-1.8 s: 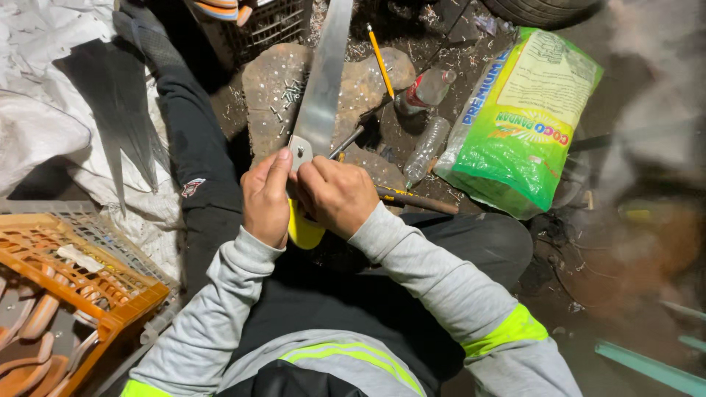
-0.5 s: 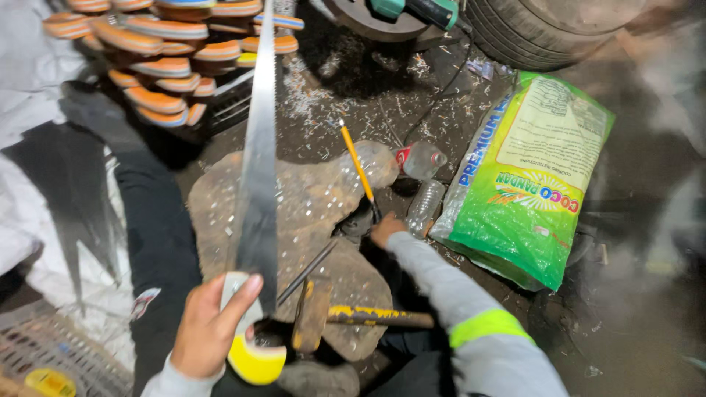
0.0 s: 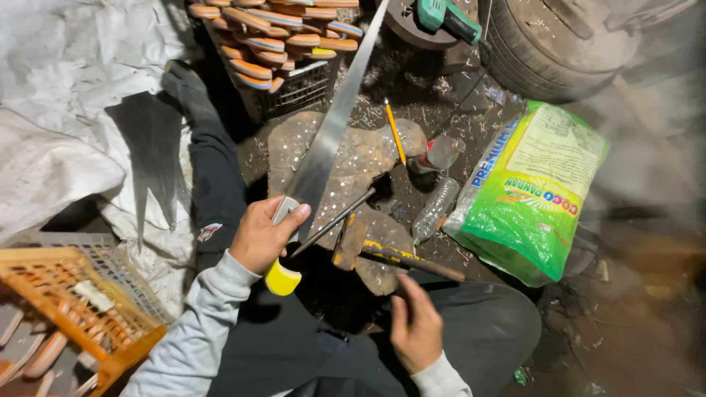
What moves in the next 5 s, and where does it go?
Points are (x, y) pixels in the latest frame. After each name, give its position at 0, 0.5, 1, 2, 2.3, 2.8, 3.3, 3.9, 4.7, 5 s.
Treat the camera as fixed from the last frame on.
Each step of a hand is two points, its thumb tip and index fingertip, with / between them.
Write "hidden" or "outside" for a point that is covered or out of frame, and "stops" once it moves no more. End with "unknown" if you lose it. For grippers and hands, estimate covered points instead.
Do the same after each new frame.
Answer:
hand saw with yellow and grey handle: (320, 157) (332, 184) (339, 191) (343, 189) (333, 190) (337, 191) (339, 193) (355, 196) (346, 193) (356, 195)
red and black screwdriver: (375, 238) (344, 297) (352, 303) (359, 312) (362, 302) (366, 307) (367, 309) (368, 320) (372, 312) (362, 320)
left hand: (306, 210)/(302, 223) (298, 235)/(287, 237) (301, 238)/(288, 238) (299, 241)/(288, 239) (294, 240)/(281, 242) (299, 242)/(288, 243) (304, 243)/(291, 247) (312, 247)/(298, 250) stops
right hand: (404, 297)/(411, 279) (366, 342)/(364, 316) (376, 351)/(378, 316) (425, 353)/(381, 380) (416, 365)/(407, 342) (408, 382)/(428, 344) (416, 378)/(420, 356) (435, 351)/(390, 387) (430, 383)/(425, 366) (426, 365)/(403, 365)

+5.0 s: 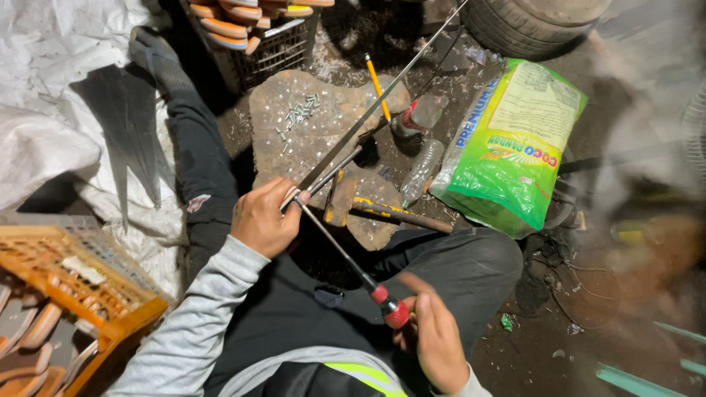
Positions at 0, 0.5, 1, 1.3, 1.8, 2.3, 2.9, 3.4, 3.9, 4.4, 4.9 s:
hand saw with yellow and grey handle: (343, 141) (356, 146) (352, 144) (350, 143) (361, 150) (361, 155) (328, 151) (341, 156) (330, 152) stops
red and black screwdriver: (356, 268) (365, 267) (364, 273) (370, 266) (367, 277) (372, 283) (361, 282) (365, 274) (361, 271) stops
left hand: (304, 194)/(292, 199) (311, 195)/(301, 196) (312, 194)/(302, 198) (311, 195)/(301, 198) (314, 200)/(303, 201) (315, 208)/(305, 209) (308, 213)/(303, 188) (305, 212)/(304, 191) (304, 211)/(296, 188) (309, 211)/(302, 186) (302, 202)/(297, 184)
right hand: (420, 299)/(398, 304) (420, 295)/(396, 307) (416, 304)/(392, 317) (418, 310)/(405, 312) (397, 323)/(398, 306) (396, 311)/(392, 314) (385, 313)/(376, 301) (396, 320)/(402, 286) (417, 311)/(401, 298) (407, 329)/(415, 298) (405, 336)/(418, 304)

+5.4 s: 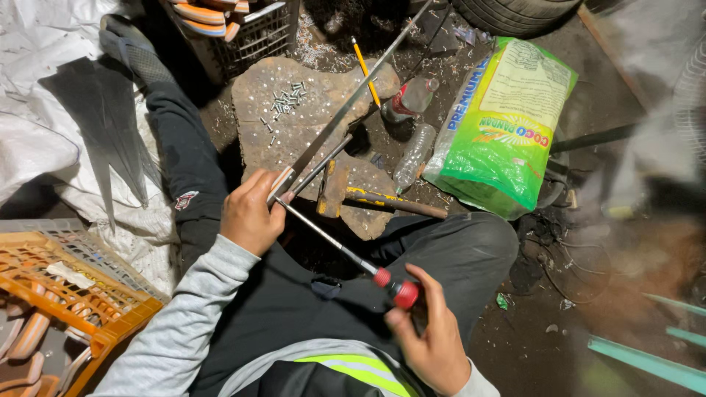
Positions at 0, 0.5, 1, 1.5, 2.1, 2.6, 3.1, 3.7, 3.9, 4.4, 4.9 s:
hand saw with yellow and grey handle: (322, 137) (327, 136) (327, 136) (320, 137) (322, 139) (324, 136) (322, 142) (325, 144) (332, 148) (338, 149) (343, 155)
red and black screwdriver: (355, 258) (359, 260) (350, 263) (344, 269) (354, 262) (354, 266) (354, 260) (359, 258) (359, 266) (358, 275) (366, 280)
left hand: (290, 194)/(285, 176) (294, 197)/(289, 177) (290, 197)/(287, 178) (281, 200)/(281, 180) (280, 200)/(278, 186) (281, 201)/(279, 186) (279, 203)/(277, 188) (281, 206)/(277, 191) (282, 207)/(279, 194) (288, 213)/(287, 199) (293, 213)/(292, 199)
right hand: (406, 312)/(413, 280) (414, 317)/(409, 295) (398, 308)/(397, 284) (407, 291)/(384, 285) (397, 306)/(392, 287) (413, 287)/(388, 307) (408, 294)/(393, 293) (405, 290)/(404, 274) (401, 302)/(397, 291) (408, 297)/(393, 305) (408, 299)/(395, 313)

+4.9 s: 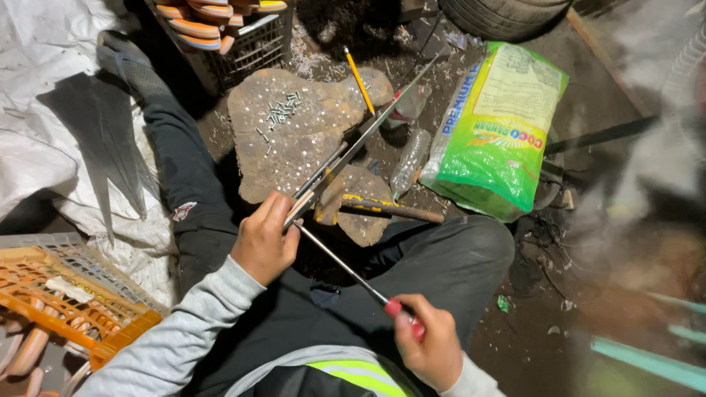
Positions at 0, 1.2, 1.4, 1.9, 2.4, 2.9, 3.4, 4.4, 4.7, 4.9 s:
hand saw with yellow and grey handle: (342, 165) (339, 160) (329, 157) (309, 148) (288, 122) outside outside outside stops
red and black screwdriver: (367, 288) (363, 281) (352, 275) (339, 278) (341, 252) (365, 224) (407, 160) hidden hidden hidden
tapered steel saw blade: hidden hidden hidden hidden hidden hidden hidden (115, 133) (105, 122) (110, 120)
left hand: (295, 224)/(293, 210) (286, 226)/(283, 212) (285, 220)/(278, 209) (270, 216)/(266, 201) (254, 173)/(244, 153) outside outside (147, 192)/(131, 196) (122, 147)/(123, 149) (126, 143)/(136, 151)
right hand: (410, 306)/(397, 320) (394, 310)/(380, 307) (382, 313)/(381, 297) (375, 301)/(357, 301) (385, 273)/(365, 269) (390, 243)/(382, 241) (414, 175)/(419, 167) (392, 197)/(394, 182) (385, 200)/(385, 185) (369, 209)/(363, 199)

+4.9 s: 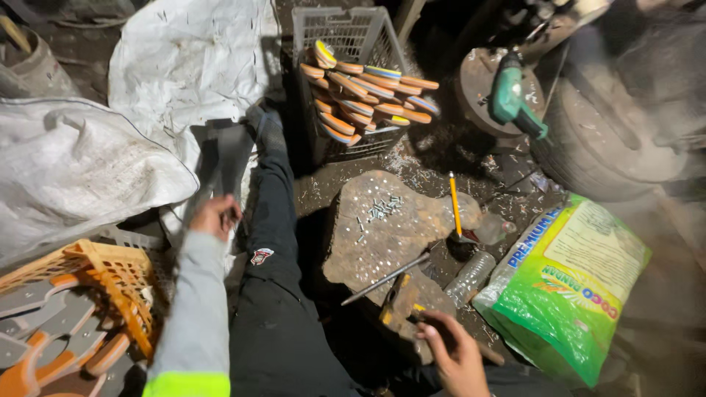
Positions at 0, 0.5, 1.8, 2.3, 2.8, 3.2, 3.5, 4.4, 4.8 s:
tapered steel saw blade: (228, 171) (333, 254) (363, 255) (405, 317) (405, 348) (433, 380) (430, 388) (429, 394) outside
orange and grey saw handle: hidden hidden hidden (85, 345) (219, 389) (328, 394) (321, 320) (337, 336) (351, 375)
left hand: (231, 192)/(235, 200) (310, 358)/(316, 351) (241, 338)/(248, 322) (81, 358)/(78, 335) outside/(198, 370) (317, 388)/(335, 370) (324, 317)/(334, 287) (346, 338)/(352, 305) (354, 378)/(368, 345)
right hand: (427, 329)/(423, 315) (340, 295)/(324, 283) (373, 266)/(359, 279) (419, 359)/(414, 352) (423, 359)/(436, 363) (424, 372)/(459, 382) (415, 379)/(447, 388) (406, 385)/(441, 396) (410, 396)/outside

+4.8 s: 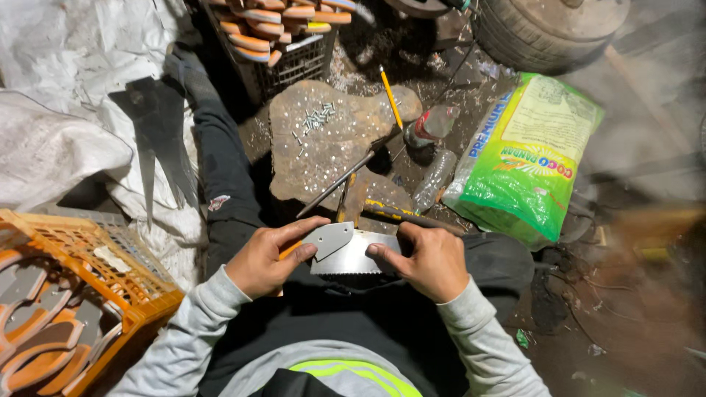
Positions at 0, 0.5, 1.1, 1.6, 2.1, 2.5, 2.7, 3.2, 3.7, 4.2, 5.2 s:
tapered steel saw blade: (403, 254) (412, 251) (422, 259) (419, 251) (421, 261) (422, 257) (427, 248) (428, 248) (431, 264) (422, 253) (327, 134)
orange and grey saw handle: (312, 246) (326, 257) (333, 267) (332, 259) (335, 272) (335, 268) (336, 260) (338, 258) (342, 275) (330, 264) (271, 220)
left hand: (314, 246)/(325, 220) (325, 271)/(339, 230) (330, 283)/(348, 239) (324, 260)/(340, 233) (328, 284)/(350, 245) (333, 276)/(350, 238) (335, 258)/(352, 233) (334, 270)/(353, 229) (336, 290)/(356, 243) (343, 274)/(357, 243) (283, 216)/(290, 208)
right hand: (370, 252)/(405, 251) (373, 256)/(409, 249) (380, 265)/(423, 258) (379, 258)/(414, 246) (382, 268)/(425, 257) (384, 263)/(419, 250) (388, 252)/(424, 242) (392, 252)/(424, 236) (395, 269)/(442, 258) (390, 254)/(428, 245) (406, 108)/(410, 110)

